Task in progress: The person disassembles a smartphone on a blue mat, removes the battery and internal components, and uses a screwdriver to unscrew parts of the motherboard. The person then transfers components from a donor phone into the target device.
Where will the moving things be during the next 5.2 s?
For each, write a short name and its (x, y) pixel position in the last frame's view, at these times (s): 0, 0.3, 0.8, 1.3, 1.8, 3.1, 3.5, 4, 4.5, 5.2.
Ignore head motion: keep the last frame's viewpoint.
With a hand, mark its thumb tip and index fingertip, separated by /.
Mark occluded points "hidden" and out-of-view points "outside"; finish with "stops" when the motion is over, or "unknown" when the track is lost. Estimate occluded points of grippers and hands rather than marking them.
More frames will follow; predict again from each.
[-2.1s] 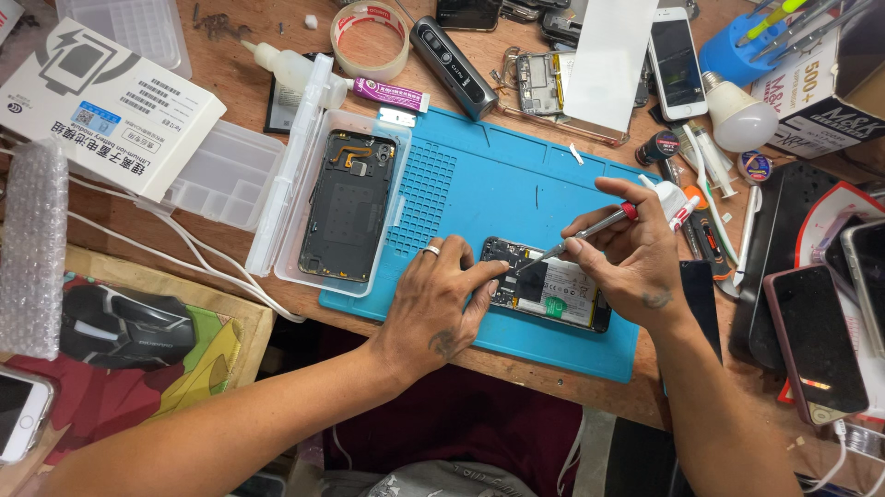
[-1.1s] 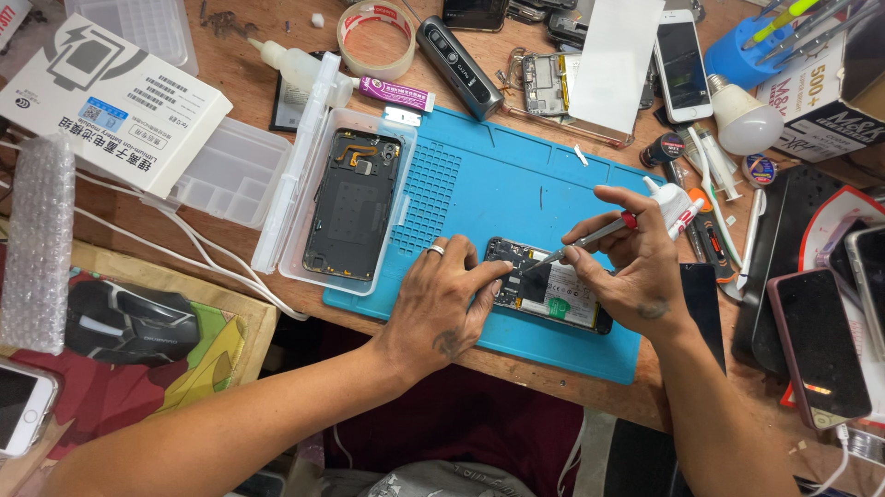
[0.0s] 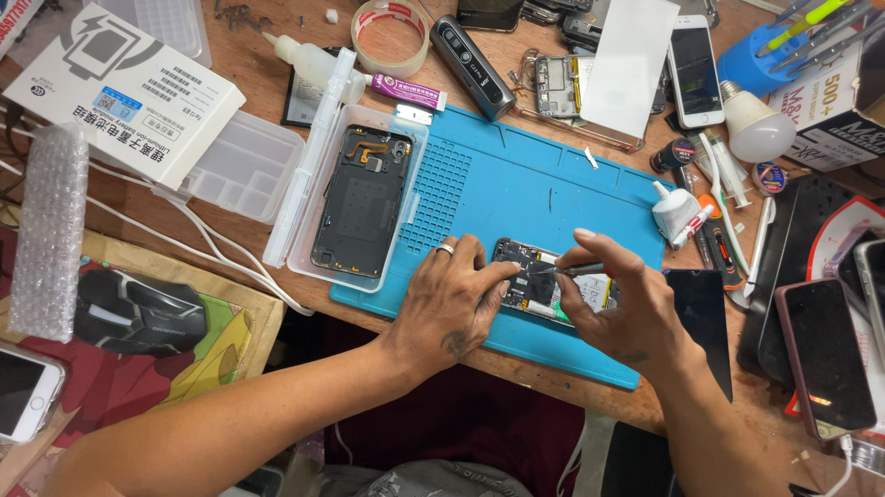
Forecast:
silver precision screwdriver with red cap: (574, 269) (560, 267) (540, 273) (552, 264) (556, 260) (556, 261) (557, 264) (567, 264) (561, 266) (559, 270)
right hand: (555, 280)/(581, 230) (547, 282)/(560, 234) (535, 284)/(543, 265) (539, 278)/(554, 267) (541, 281)/(550, 259) (538, 273)/(548, 256) (542, 268)/(545, 257) (548, 268)/(553, 256) (544, 274)/(553, 261) (548, 286)/(559, 254)

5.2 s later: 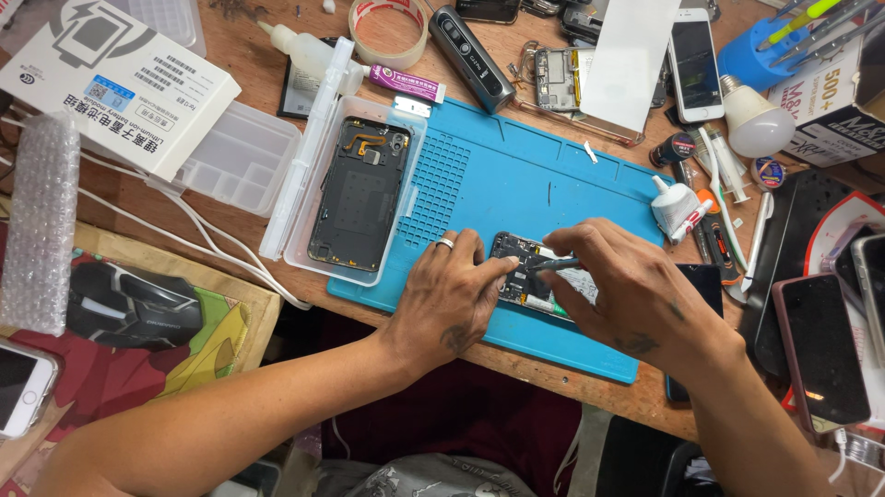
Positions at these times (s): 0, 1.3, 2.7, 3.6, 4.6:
silver precision screwdriver with red cap: (559, 264) (435, 122) (582, 222) (583, 242) (579, 248)
left hand: (497, 280)/(508, 263) (491, 292)/(505, 260) (492, 246)/(475, 241) (501, 257)/(496, 255) (504, 268)/(496, 265)
right hand: (547, 280)/(558, 248) (423, 132)/(427, 93) (578, 224)/(617, 179) (579, 245)/(615, 204) (570, 253)/(601, 208)

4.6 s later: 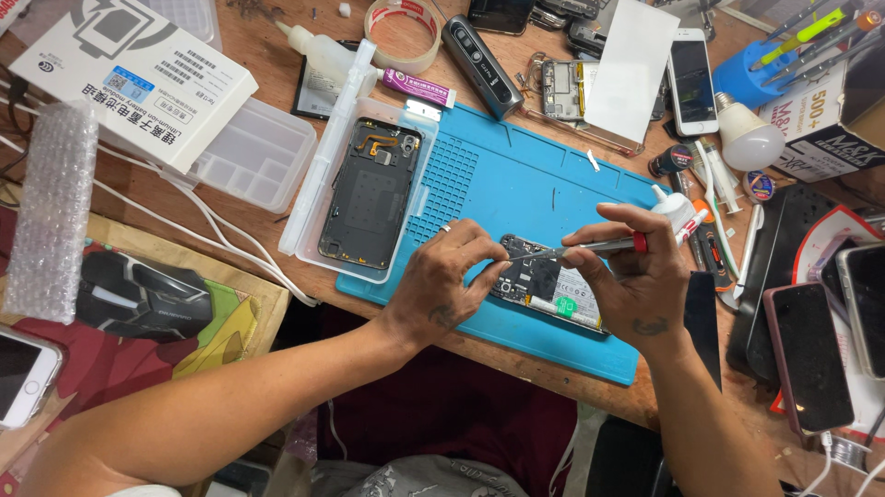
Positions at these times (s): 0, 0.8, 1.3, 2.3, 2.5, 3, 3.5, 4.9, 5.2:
silver precision screwdriver with red cap: (581, 248) (576, 241) (548, 235) (547, 220) (548, 228) (546, 224) (542, 226) (472, 135) (561, 188)
left hand: (507, 268)/(499, 264) (506, 286)/(507, 261) (504, 286)/(503, 260) (501, 283)/(505, 257) (499, 281)/(507, 256) (501, 281)/(506, 255) (500, 281)/(506, 258) (500, 282)/(502, 257) (491, 271)/(491, 261)
right hand: (571, 253)/(602, 210) (560, 245)/(596, 208) (523, 245)/(537, 200) (527, 218)/(534, 190) (528, 222)/(532, 209) (519, 228)/(530, 189) (521, 237)/(536, 199) (459, 139)/(475, 97) (546, 199)/(590, 161)

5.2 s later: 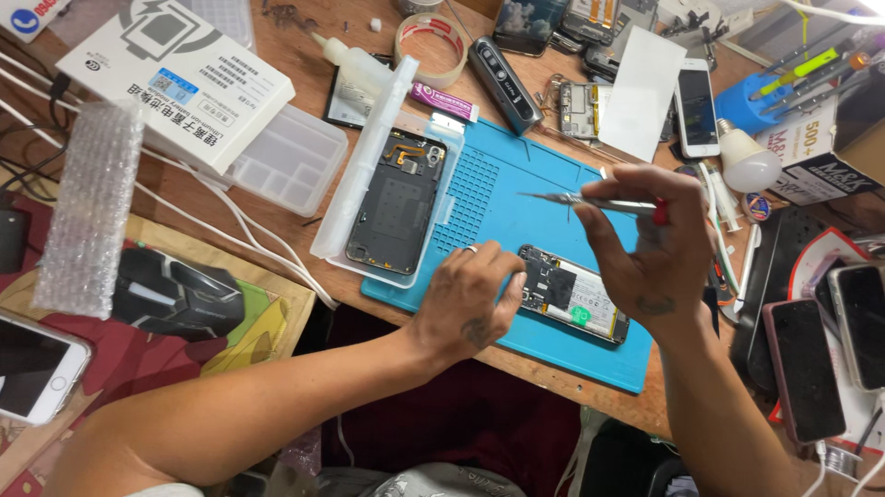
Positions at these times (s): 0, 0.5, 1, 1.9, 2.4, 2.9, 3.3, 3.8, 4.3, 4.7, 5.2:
silver precision screwdriver with red cap: (595, 203) (613, 261) (610, 267) (610, 267) (615, 287) (592, 300) (586, 301) (573, 299) (557, 292) (558, 297) (548, 299)
left hand: (518, 280)/(516, 271) (534, 269)/(524, 246) (531, 268)/(527, 260) (532, 272)/(531, 267) (503, 270)/(530, 244) (498, 273)/(520, 279) stops
right hand: (579, 212)/(624, 178) (606, 271)/(648, 239) (601, 277)/(642, 242) (598, 278)/(639, 238) (593, 288)/(637, 249) (563, 308)/(591, 259) (558, 310)/(577, 262) (561, 305)/(560, 250) (548, 305)/(541, 278) (551, 306)/(550, 284) (544, 311)/(549, 297)

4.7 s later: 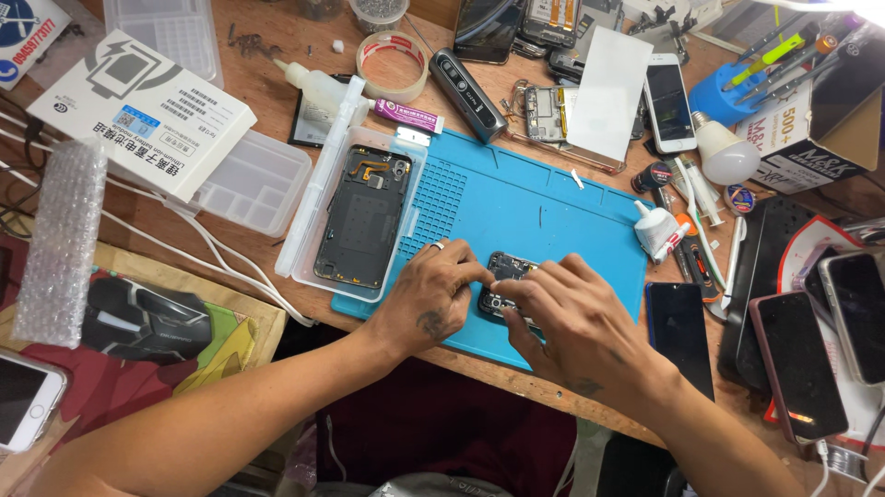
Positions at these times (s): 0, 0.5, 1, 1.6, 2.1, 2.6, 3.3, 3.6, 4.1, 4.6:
silver precision screwdriver with red cap: (513, 304) (502, 307) (500, 305) (504, 305) (502, 313) (548, 289) (415, 151) (421, 151) (508, 201) (560, 255)
left hand: (465, 282)/(486, 286) (463, 282)/(486, 287) (464, 281)/(485, 287) (466, 281)/(487, 287) (464, 282)/(485, 288) (463, 285)/(483, 289) (468, 287)/(484, 287) (465, 288)/(483, 289) (469, 276)/(478, 270) (488, 272)/(487, 243)
right hand: (506, 314)/(503, 291) (499, 319)/(503, 305) (490, 320)/(498, 301) (492, 316)/(504, 301) (495, 327)/(495, 300) (521, 296)/(538, 271) (403, 158)/(412, 142) (411, 156)/(420, 140) (502, 210)/(520, 188) (557, 261)/(576, 243)

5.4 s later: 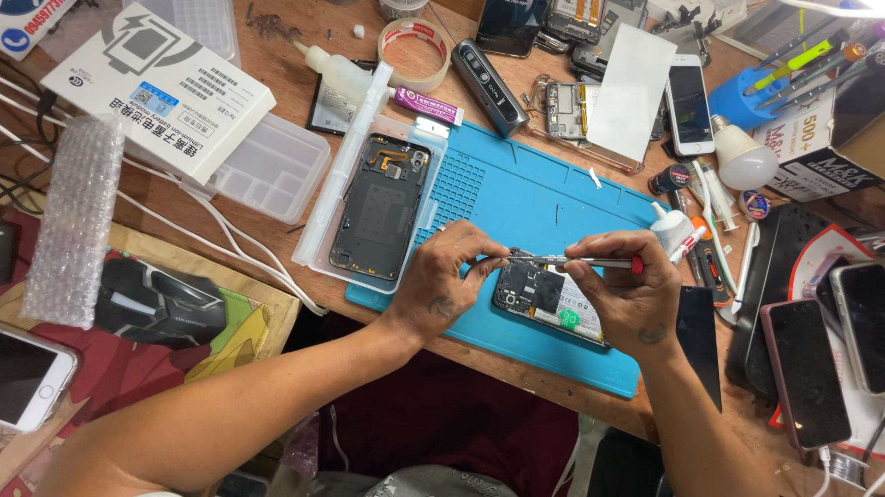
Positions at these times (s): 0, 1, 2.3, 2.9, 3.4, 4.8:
silver precision screwdriver with red cap: (575, 261) (574, 263) (583, 314) (566, 313) (546, 306) (560, 313)
left hand: (503, 265)/(503, 258) (507, 273)/(506, 258) (499, 243)/(488, 245) (504, 247)/(488, 248) stops
right hand: (573, 270)/(594, 251) (568, 272)/(590, 249) (567, 324)/(580, 296) (561, 318)/(559, 286) (544, 316)/(542, 295) (549, 316)/(551, 302)

